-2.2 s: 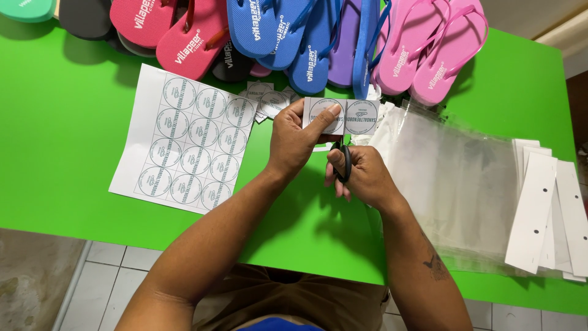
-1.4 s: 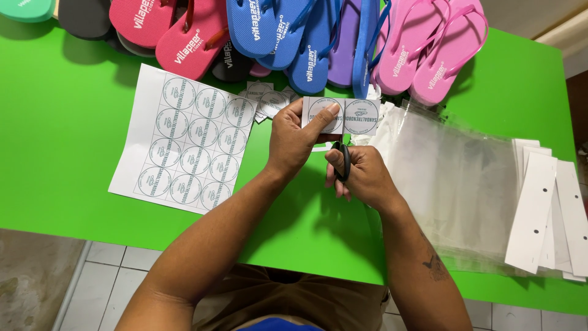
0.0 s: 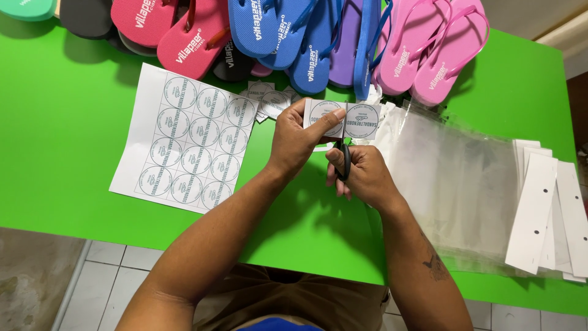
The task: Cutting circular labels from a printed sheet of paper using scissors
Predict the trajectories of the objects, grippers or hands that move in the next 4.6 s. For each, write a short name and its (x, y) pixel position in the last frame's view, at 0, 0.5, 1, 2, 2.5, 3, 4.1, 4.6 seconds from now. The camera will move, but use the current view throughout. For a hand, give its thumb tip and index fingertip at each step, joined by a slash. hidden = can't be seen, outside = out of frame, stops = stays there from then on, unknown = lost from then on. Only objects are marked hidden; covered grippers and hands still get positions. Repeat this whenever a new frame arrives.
black-handled scissors: (345, 149) (340, 148) (324, 160) (333, 152) (380, 131) (393, 129) (339, 154) (342, 151)
square paper label with round logo and wide margin: (325, 119) (322, 118) (307, 94) (265, 80) (320, 115) (347, 116) (325, 93) (332, 99)
square paper label with round logo: (363, 120) (359, 122) (340, 112) (289, 102) (289, 102) hidden hidden hidden
left hand: (344, 112)/(336, 112) (346, 118)/(333, 114) (329, 100)/(312, 103) (262, 86)/(257, 86) (318, 127)/(312, 127) (328, 118)/(326, 114) (325, 101)/(318, 107) (338, 108)/(329, 114)
right hand: (328, 149)/(331, 178) (326, 150)/(329, 178) (306, 167)/(321, 192) (314, 157)/(323, 182) (340, 137)/(362, 126) (354, 129)/(381, 122) (331, 151)/(323, 174) (332, 149)/(323, 175)

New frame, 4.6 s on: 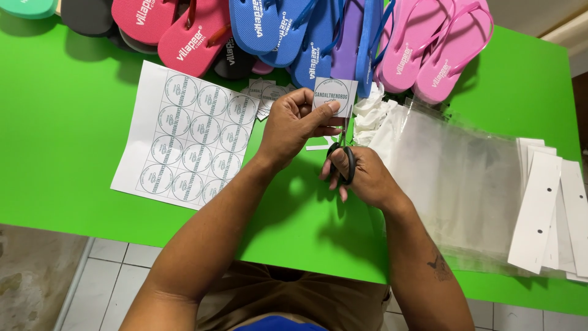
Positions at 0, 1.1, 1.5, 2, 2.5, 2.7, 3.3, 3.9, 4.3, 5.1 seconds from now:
square paper label with round logo and wide margin: (334, 97) (336, 98) (335, 97) (333, 96) (333, 96) (329, 98) (329, 105) (329, 104) (328, 104) (329, 111)

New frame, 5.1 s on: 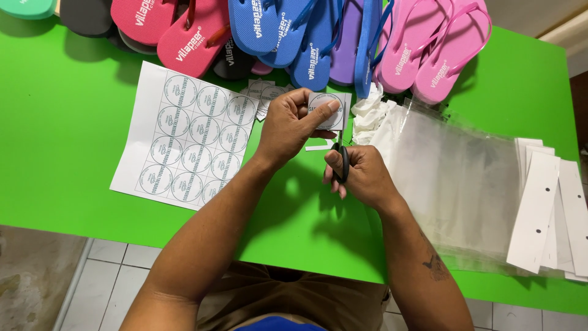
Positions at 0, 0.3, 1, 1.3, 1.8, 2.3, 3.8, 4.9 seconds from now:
black-handled scissors: (341, 149) (341, 149) (341, 148) (338, 148) (342, 147) (341, 147) (340, 146) (381, 128)
square paper label with round logo and wide margin: (328, 111) (328, 111) (328, 110) (325, 112) (329, 117) (328, 117) (327, 121) (281, 94)
left hand: (337, 105)/(329, 110) (336, 105)/(330, 110) (335, 105)/(330, 108) (334, 102)/(329, 106) (338, 108)/(333, 109) (337, 107)/(332, 109) (336, 111)/(331, 111) (293, 85)/(285, 70)
right hand: (326, 151)/(327, 178) (326, 150)/(327, 178) (325, 150)/(326, 178) (323, 151)/(326, 178) (326, 151)/(326, 178) (325, 150)/(327, 177) (325, 148)/(327, 177) (382, 123)/(351, 150)

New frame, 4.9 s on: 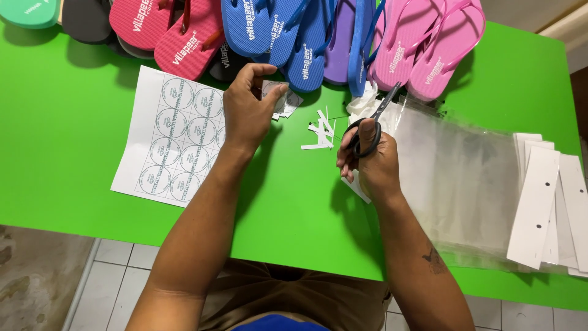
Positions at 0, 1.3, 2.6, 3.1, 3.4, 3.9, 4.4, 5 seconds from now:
black-handled scissors: (372, 124) (371, 125) (376, 123) (406, 122) (391, 132) (404, 123) (392, 123) (352, 137)
printed sheet of circular labels: (186, 140) (186, 140) (191, 141) (215, 140) (274, 104) (327, 72) (314, 81) (256, 43)
left hand: (285, 84)/(277, 70) (267, 96)/(274, 95) (172, 105)/(151, 112) (170, 100)/(166, 100) (236, 60)/(228, 70) (289, 91)/(292, 102) (288, 86)/(281, 96) (234, 56)/(227, 44)
right hand: (372, 118)/(343, 147) (371, 120)/(343, 148) (359, 123)/(343, 142) (409, 126)/(371, 128) (349, 133)/(367, 118) (377, 112)/(404, 113) (365, 116)/(392, 113) (350, 138)/(327, 155)

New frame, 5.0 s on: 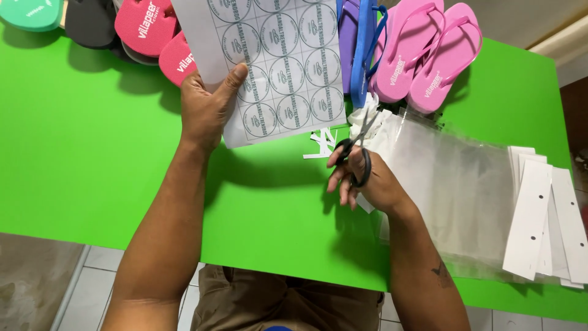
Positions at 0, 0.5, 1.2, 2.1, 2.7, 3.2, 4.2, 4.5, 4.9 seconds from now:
black-handled scissors: (356, 149) (327, 178) (328, 180) (327, 175) (327, 173) (328, 172) stops
printed sheet of circular labels: (268, 57) (273, 66) (277, 70) (287, 75) (285, 75) (281, 72) (277, 70) (284, 74) (282, 73)
left hand: (245, 68)/(237, 56) (251, 74)/(248, 67) (256, 77)/(255, 73) (265, 83)/(264, 74) (263, 83)/(261, 72) (260, 82)/(259, 78) (270, 76)/(260, 77) (274, 84)/(262, 83) (274, 84)/(263, 82)
right hand: (355, 150)/(331, 166) (316, 182)/(320, 207) (320, 184)/(320, 207) (316, 178)/(317, 205) (316, 176)/(319, 204) (315, 175)/(323, 206) (315, 174)/(327, 203) stops

